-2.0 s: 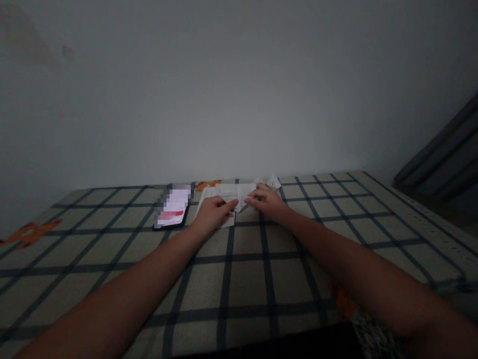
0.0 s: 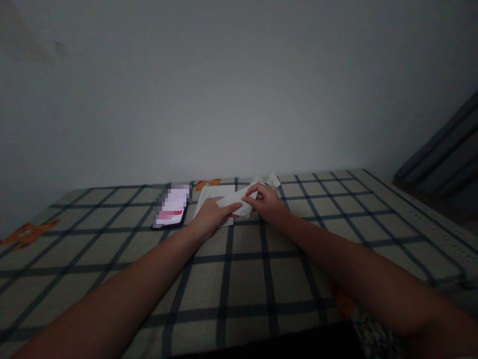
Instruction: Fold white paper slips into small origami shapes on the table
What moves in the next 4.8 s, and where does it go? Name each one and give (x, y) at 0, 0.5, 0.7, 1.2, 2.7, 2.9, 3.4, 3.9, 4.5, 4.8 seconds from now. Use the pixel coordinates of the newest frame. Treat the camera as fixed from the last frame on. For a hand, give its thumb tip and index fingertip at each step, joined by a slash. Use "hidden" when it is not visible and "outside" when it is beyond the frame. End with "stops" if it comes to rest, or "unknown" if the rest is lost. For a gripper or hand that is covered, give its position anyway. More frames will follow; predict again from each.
partly folded white paper slip: (240, 199) (239, 199) (240, 199) (236, 195) (239, 198) (238, 199) (230, 193) (231, 193) (231, 192) (235, 196)
left hand: (240, 205)/(240, 201) (241, 204)/(241, 202) (241, 205)/(241, 202) (236, 200)/(234, 195) (240, 204)/(241, 202) (240, 207)/(241, 206) (233, 197)/(234, 196) (233, 197)/(233, 196) (234, 198)/(234, 198) (237, 202)/(238, 201)
right hand: (245, 200)/(248, 197) (245, 200)/(248, 198) (244, 200)/(247, 198) (245, 197)/(243, 185) (244, 201)/(245, 207) (243, 203)/(244, 207) (243, 204)/(246, 211) stops

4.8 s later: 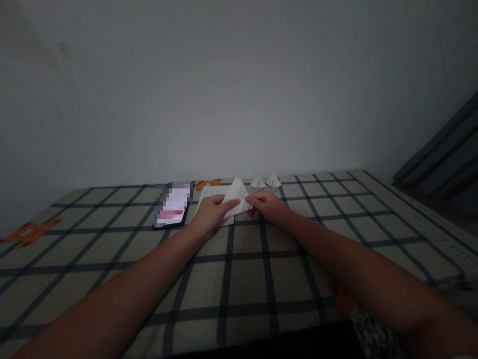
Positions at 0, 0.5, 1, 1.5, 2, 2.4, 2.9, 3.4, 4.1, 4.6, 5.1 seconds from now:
partly folded white paper slip: (236, 196) (241, 202) (244, 204) (238, 197) (237, 195) (232, 192) (240, 199) (243, 192) (243, 191) stops
left hand: (238, 202)/(239, 201) (241, 207)/(242, 207) (242, 211)/(242, 211) (238, 204)/(237, 205) (238, 202)/(238, 203) (233, 199)/(234, 197) (240, 206)/(240, 206) (241, 203)/(240, 206) (241, 202)/(239, 205) (242, 202)/(238, 204) (239, 200)/(240, 200)
right hand: (247, 200)/(248, 211) (248, 197)/(253, 206) (251, 192)/(252, 201) (243, 209)/(250, 217) (244, 204)/(248, 217) (248, 202)/(250, 217) (244, 209)/(242, 212) (248, 199)/(249, 203) (248, 199)/(250, 203) (247, 198)/(249, 202) (248, 196)/(247, 197)

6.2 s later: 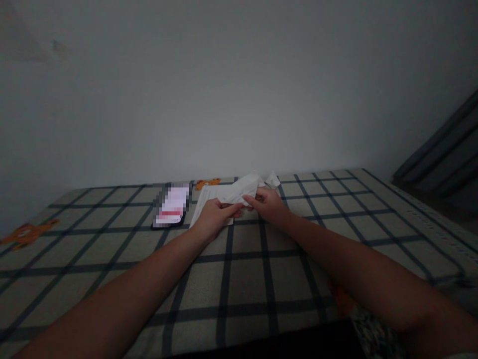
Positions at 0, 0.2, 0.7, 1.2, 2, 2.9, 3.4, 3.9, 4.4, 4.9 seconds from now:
left hand: (243, 206)/(242, 202) (242, 205)/(242, 201) (236, 201)/(242, 208) (242, 207)/(244, 211) (238, 213)/(236, 220) (243, 211)/(242, 213) (243, 205)/(244, 218) (243, 208)/(246, 217) (244, 211)/(245, 218) (243, 207)/(243, 205)
right hand: (245, 198)/(250, 204) (245, 198)/(248, 203) (246, 195)/(249, 200) (245, 197)/(247, 204) (244, 202)/(243, 201) (246, 196)/(246, 195) (246, 197)/(246, 195) (247, 196)/(246, 195) (247, 196)/(246, 194) (244, 199)/(246, 204)

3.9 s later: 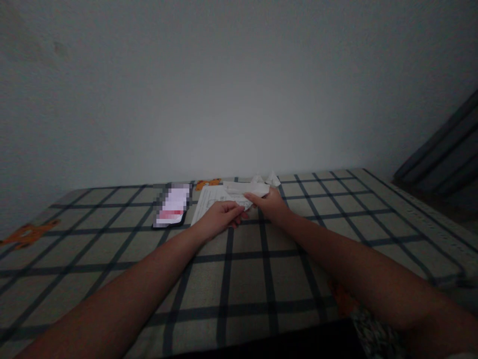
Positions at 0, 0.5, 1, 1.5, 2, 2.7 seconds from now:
left hand: (243, 208)/(246, 217) (244, 211)/(245, 218) (243, 207)/(243, 205) (241, 203)/(241, 198) stops
right hand: (247, 196)/(246, 195) (247, 196)/(246, 194) (244, 199)/(246, 204) (247, 196)/(250, 205) (248, 192)/(246, 203) (242, 203)/(243, 200)

